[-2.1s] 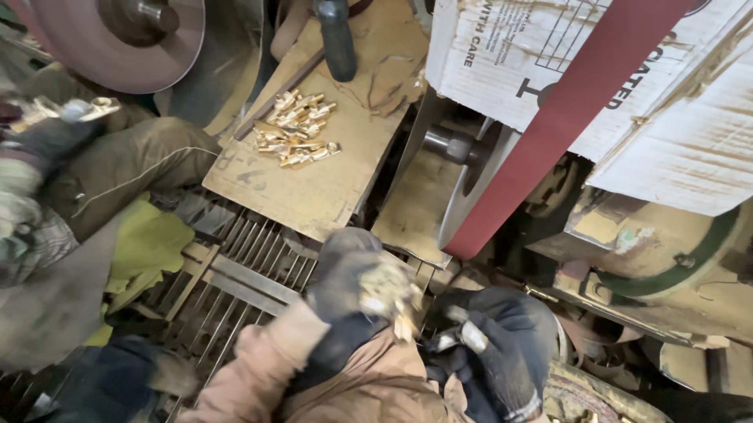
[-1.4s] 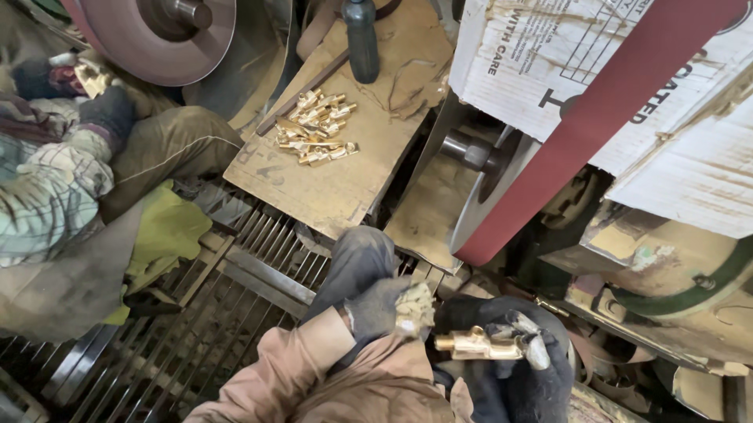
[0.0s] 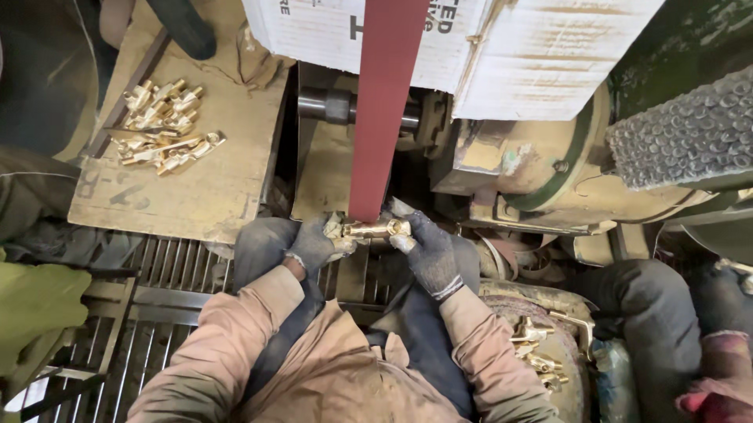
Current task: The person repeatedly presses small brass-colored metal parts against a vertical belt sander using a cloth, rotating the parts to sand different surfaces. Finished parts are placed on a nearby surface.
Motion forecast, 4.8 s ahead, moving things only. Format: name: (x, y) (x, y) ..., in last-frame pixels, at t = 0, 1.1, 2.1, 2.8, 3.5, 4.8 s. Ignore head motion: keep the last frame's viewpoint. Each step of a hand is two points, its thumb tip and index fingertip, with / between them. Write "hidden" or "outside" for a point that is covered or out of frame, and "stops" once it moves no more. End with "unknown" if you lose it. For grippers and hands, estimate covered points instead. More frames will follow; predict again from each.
brass faucet body: (369, 230) (371, 218) (365, 226) (375, 288) (344, 230) (344, 215)
dirty beige cloth rag: (338, 239) (348, 242) (342, 247) (320, 274) (306, 232) (317, 228)
left hand: (358, 244)/(356, 213) (364, 249)/(365, 232) (349, 232)/(360, 234) (329, 290)/(340, 259) (316, 230)/(326, 205) (328, 207)/(336, 205)
right hand: (394, 237)/(399, 222) (383, 200)/(386, 175) (374, 197)/(369, 201) (403, 307)/(407, 269) (378, 247)/(379, 231) (378, 216)/(373, 218)

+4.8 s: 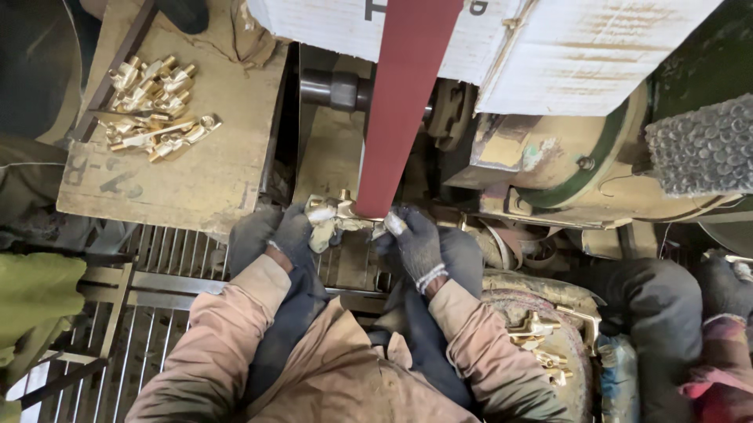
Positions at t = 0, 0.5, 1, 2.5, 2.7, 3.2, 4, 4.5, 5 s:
brass faucet body: (351, 214) (351, 216) (347, 214) (379, 311) (383, 291) (376, 228) (371, 218) stops
dirty beige cloth rag: (322, 228) (322, 229) (324, 228) (331, 300) (330, 296) (332, 241) (340, 238) stops
left hand: (334, 205)/(342, 202) (329, 204)/(342, 199) (333, 186)/(355, 200) (345, 301)/(351, 280) (340, 292)/(346, 269) (345, 242)/(345, 214) (354, 214)/(359, 210) stops
right hand: (388, 215)/(382, 216) (387, 227)/(383, 212) (377, 222)/(376, 226) (409, 344)/(398, 298) (399, 315)/(400, 271) (394, 240)/(400, 215) (396, 218)/(393, 211) (398, 220)/(395, 210) (403, 211)/(396, 210)

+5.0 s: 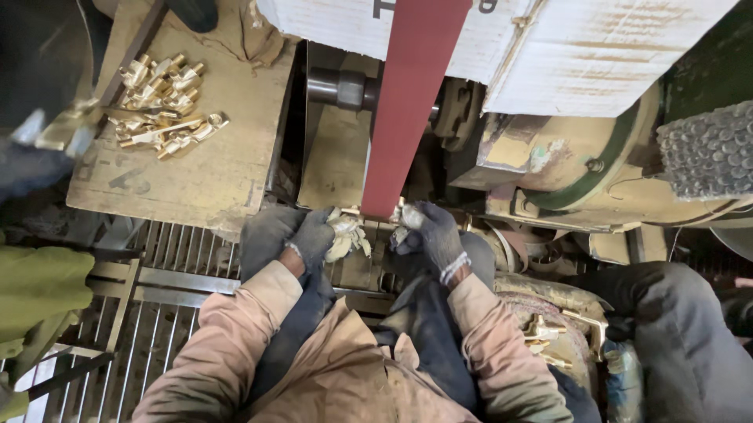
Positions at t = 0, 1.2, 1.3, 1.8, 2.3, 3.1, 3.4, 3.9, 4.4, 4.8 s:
brass faucet body: (376, 217) (393, 281) (396, 285) (397, 234) (391, 235) (384, 219) (378, 244) (407, 293) (496, 313) (574, 353)
dirty beige cloth rag: (345, 236) (344, 283) (344, 285) (358, 242) (348, 245) (344, 238) (338, 247) (347, 263) (356, 264) (356, 266)
left hand: (357, 217)/(362, 211) (356, 282)/(366, 263) (355, 286)/(364, 263) (367, 234)/(377, 217) (356, 238)/(363, 225) (351, 219)/(358, 217) (341, 239)/(350, 226) (350, 261)/(363, 243) (362, 263)/(370, 252) (361, 262)/(369, 250)
right hand: (408, 212)/(401, 211) (416, 297)/(418, 267) (419, 304)/(424, 270) (422, 245)/(420, 225) (418, 247)/(418, 225) (409, 213)/(402, 218) (401, 258)/(393, 247) (414, 331)/(407, 304) (479, 353)/(493, 318) (558, 388)/(568, 365)

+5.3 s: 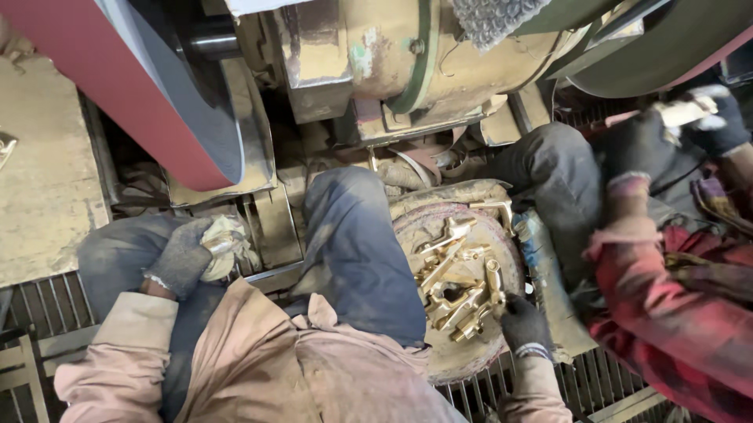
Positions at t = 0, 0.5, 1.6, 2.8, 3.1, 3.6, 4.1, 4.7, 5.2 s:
brass faucet body: (495, 286) (462, 278) stops
brass faucet body: (5, 148) (5, 148) outside (223, 267) (300, 258) (290, 217) (272, 187) (264, 189) (262, 186)
dirty beige cloth rag: (227, 247) (218, 245) outside (59, 365) (181, 301) (196, 255) (206, 219) (210, 224) (210, 238)
left hand: (232, 241)/(238, 228) (227, 244)/(229, 229) outside (42, 361)/(66, 323) (140, 287)/(176, 276) (218, 259)/(210, 230) (224, 214)/(212, 199) (230, 215)/(221, 204) (224, 219)/(229, 207)
right hand: (494, 305)/(504, 292) (485, 268)/(491, 252) (275, 217)/(275, 202) (217, 308)/(197, 251) (262, 276)/(251, 239) (261, 239)/(262, 199) (243, 194)/(249, 165) (220, 175)/(217, 136) (202, 144)/(197, 130)

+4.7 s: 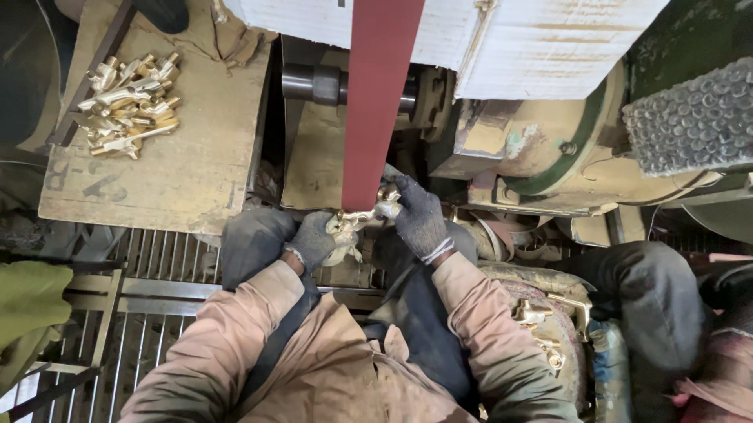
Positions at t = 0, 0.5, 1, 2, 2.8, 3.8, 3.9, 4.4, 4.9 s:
brass faucet body: (365, 216) (364, 208) (360, 210) (351, 280) (335, 209) (338, 201) (339, 200) (338, 201) (335, 209)
dirty beige cloth rag: (342, 239) (343, 251) (342, 243) (305, 285) (307, 225) (316, 221) (317, 221) (314, 220) (311, 227)
left hand: (362, 237)/(355, 224) (360, 239)/(365, 230) (359, 230)/(367, 220) (316, 285)/(329, 254) (319, 204)/(322, 189) (322, 190)/(325, 191) (319, 191)/(324, 192) (317, 186)/(324, 192) (311, 203)/(322, 204)
right hand: (378, 205)/(387, 174) (374, 177)/(370, 164) (374, 164)/(368, 179) (389, 297)/(385, 257) (372, 217)/(366, 210) (371, 201)/(368, 205) (370, 201)/(369, 207) (369, 214)/(368, 207) (371, 221)/(368, 211)

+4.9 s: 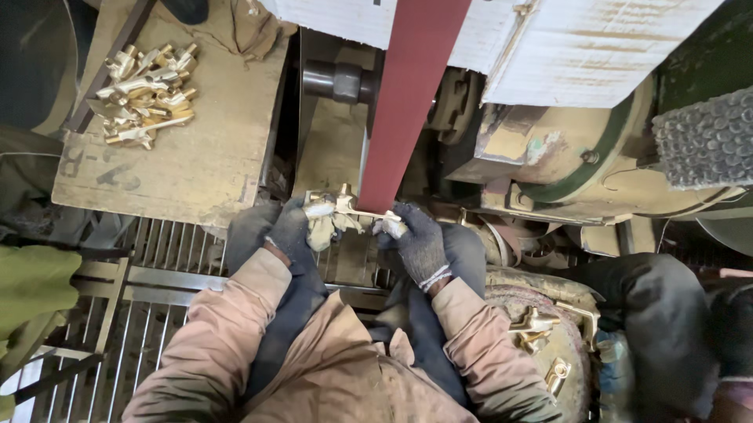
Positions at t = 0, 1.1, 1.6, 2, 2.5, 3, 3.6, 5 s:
brass faucet body: (352, 208) (371, 226) (395, 302) (390, 295) (382, 223) (381, 215) (375, 212) (385, 208)
dirty beige cloth rag: (327, 226) (334, 252) (338, 290) (336, 302) (335, 239) (342, 234) (342, 231) (352, 235)
left hand: (329, 201)/(339, 202) (340, 231)/(349, 224) (354, 298)/(360, 273) (343, 298)/(355, 275) (354, 241)/(352, 218) (352, 218)/(356, 208) (354, 203)/(359, 204) (364, 212)/(370, 210)
right hand: (388, 222)/(384, 211) (406, 224)/(401, 217) (414, 300)/(398, 310) (409, 323)/(410, 275) (399, 233)/(402, 211) (400, 215)/(406, 195) (394, 201)/(393, 208) (411, 195)/(403, 204)

